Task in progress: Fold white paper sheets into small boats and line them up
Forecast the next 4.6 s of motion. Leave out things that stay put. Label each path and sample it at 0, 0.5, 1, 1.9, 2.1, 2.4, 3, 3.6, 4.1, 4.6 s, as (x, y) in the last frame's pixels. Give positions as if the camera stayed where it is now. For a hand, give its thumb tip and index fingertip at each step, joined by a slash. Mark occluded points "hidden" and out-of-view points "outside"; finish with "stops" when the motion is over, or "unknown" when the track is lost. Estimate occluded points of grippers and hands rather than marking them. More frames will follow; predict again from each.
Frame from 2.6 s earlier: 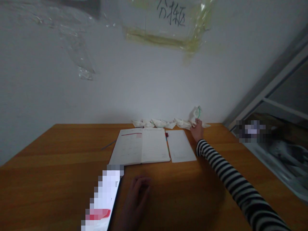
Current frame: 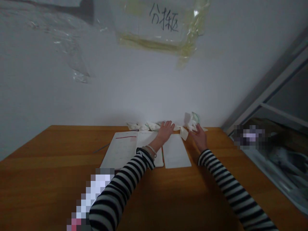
white paper boat: hidden (186, 132) (188, 135) (188, 135) (188, 136) (187, 133) (191, 139) (192, 140) (189, 127) (183, 127)
white paper boat with green marks: hidden (193, 123) (191, 123) (192, 127) (193, 127) (195, 129) (195, 128) (195, 128) hidden hidden
left hand: (173, 130)/(174, 127) (177, 131)/(180, 129) (182, 136)/(182, 137) (184, 137)/(185, 138) (182, 136)/(184, 135) (180, 134)/(182, 135) (185, 137)/(187, 139) (187, 140)/(186, 143) (169, 128)/(172, 127) (172, 130)/(175, 127)

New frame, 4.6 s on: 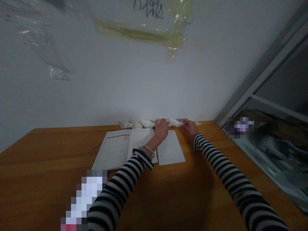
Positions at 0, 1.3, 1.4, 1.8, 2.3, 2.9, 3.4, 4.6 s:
white paper boat with green marks: hidden (188, 123) (188, 124) (188, 127) (188, 140) (184, 147) (181, 148) (158, 155)
white paper boat: (196, 123) (192, 121) (192, 122) (193, 124) (191, 135) (186, 141) (182, 141) (160, 154)
left hand: (165, 126)/(169, 123) (168, 131)/(171, 127) (168, 130)/(171, 127) (167, 132)/(170, 130) (172, 135)/(177, 132) (177, 128)/(183, 126) (181, 125)/(184, 122) (150, 154)/(152, 157)
right hand: (183, 125)/(180, 121) (193, 126)/(192, 126) (193, 126)/(192, 126) (194, 129)/(193, 128) (198, 144)/(193, 141) (193, 151)/(188, 149) (189, 154)/(185, 152) (166, 149)/(166, 153)

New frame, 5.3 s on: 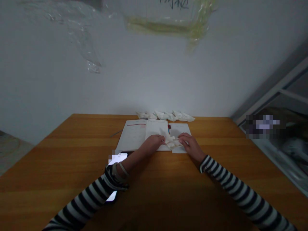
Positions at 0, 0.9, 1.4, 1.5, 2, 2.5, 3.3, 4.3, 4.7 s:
white paper boat with green marks: (171, 143) (169, 138) (167, 143) (168, 144) (171, 146) (171, 145) (164, 143) (193, 118) (195, 116)
white paper boat: (175, 141) (175, 143) (174, 148) (174, 148) (174, 149) (173, 148) (166, 146) (194, 118) (196, 117)
left hand: (165, 142)/(164, 144) (164, 143)/(164, 143) (164, 147)/(170, 144) (165, 148)/(169, 148) (164, 147)/(165, 149) (164, 145)/(164, 148) (159, 146)/(153, 146) (153, 146)/(154, 139) (145, 138)/(146, 135)

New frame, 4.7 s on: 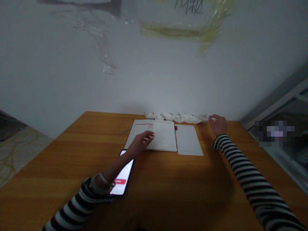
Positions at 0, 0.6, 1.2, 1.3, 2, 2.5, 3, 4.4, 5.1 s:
white paper boat: (150, 116) (152, 116) (154, 157) (162, 182) (149, 194) (152, 199) (156, 172) (159, 194) (163, 188)
white paper boat: (158, 117) (160, 116) (170, 136) (171, 153) (169, 177) (168, 176) (172, 177) (171, 201) (190, 163)
left hand: (153, 137)/(154, 134) (151, 116)/(152, 117) (150, 162)/(153, 162) (157, 185)/(160, 185) (148, 170)/(149, 161) (151, 179)/(154, 179) (148, 173)/(144, 178) (157, 195)/(156, 195) (157, 181)/(160, 173)
right hand: (208, 118)/(208, 117) (163, 118)/(162, 119) (178, 144)/(176, 144) (180, 158)/(179, 158) (182, 182)/(179, 183) (181, 183)/(178, 182) (183, 180)/(179, 179) (173, 199)/(169, 192) (198, 173)/(195, 171)

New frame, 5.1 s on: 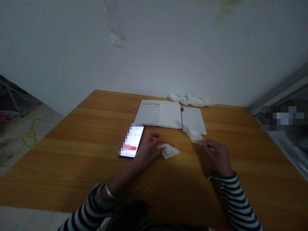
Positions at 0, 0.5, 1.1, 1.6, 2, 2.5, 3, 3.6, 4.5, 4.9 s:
white paper boat: (169, 151) (171, 154) (175, 144) (182, 149) (175, 149) (175, 148) (175, 151) (174, 148) (173, 147) (171, 146)
white paper boat: (194, 135) (183, 143) (184, 140) (188, 137) (177, 145) (176, 146) (177, 148) (175, 146) (174, 145) (172, 144)
left hand: (163, 148)/(165, 143) (168, 156)/(170, 154) (162, 143)/(166, 135) (170, 152)/(175, 151) (164, 150)/(168, 152) (164, 150)/(167, 152) (164, 149)/(171, 143) (164, 149)/(167, 149) (163, 147)/(164, 149) (161, 143)/(163, 146)
right hand: (200, 145)/(197, 144) (178, 158)/(175, 151) (188, 150)/(185, 149) (199, 142)/(193, 141) (188, 150)/(181, 150) (187, 149)/(182, 149) (185, 152)/(180, 152) (185, 152)/(180, 152) (185, 151)/(182, 152) (183, 151)/(180, 150)

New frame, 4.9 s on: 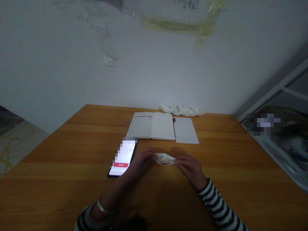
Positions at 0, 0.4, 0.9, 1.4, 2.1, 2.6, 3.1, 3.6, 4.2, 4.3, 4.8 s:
white paper sheet: (186, 130) (186, 130) (186, 130) (186, 130) (185, 129) (186, 130) (188, 133) (170, 154) (167, 150) (166, 151) (167, 158)
white paper boat: (165, 160) (161, 150) (153, 105) (155, 108) stops
white paper boat: (166, 158) (162, 148) (154, 105) (156, 107) stops
left hand: (155, 158)/(157, 161) (149, 148)/(149, 143) (144, 146)/(144, 139) (144, 147)/(145, 140) (146, 148)/(145, 140) (147, 149)/(148, 141) (153, 156)/(154, 145) (160, 166)/(166, 167) (157, 157)/(154, 146) (155, 157)/(150, 142) (158, 158)/(159, 165)
right hand: (178, 164)/(174, 164) (174, 153)/(171, 155) (161, 107)/(161, 109) (162, 109)/(162, 111) (179, 142)/(178, 134) (179, 143)/(179, 141) (185, 148)/(179, 144) (180, 172)/(174, 166) (180, 164)/(180, 166) (180, 167)/(179, 168) (178, 165)/(176, 173)

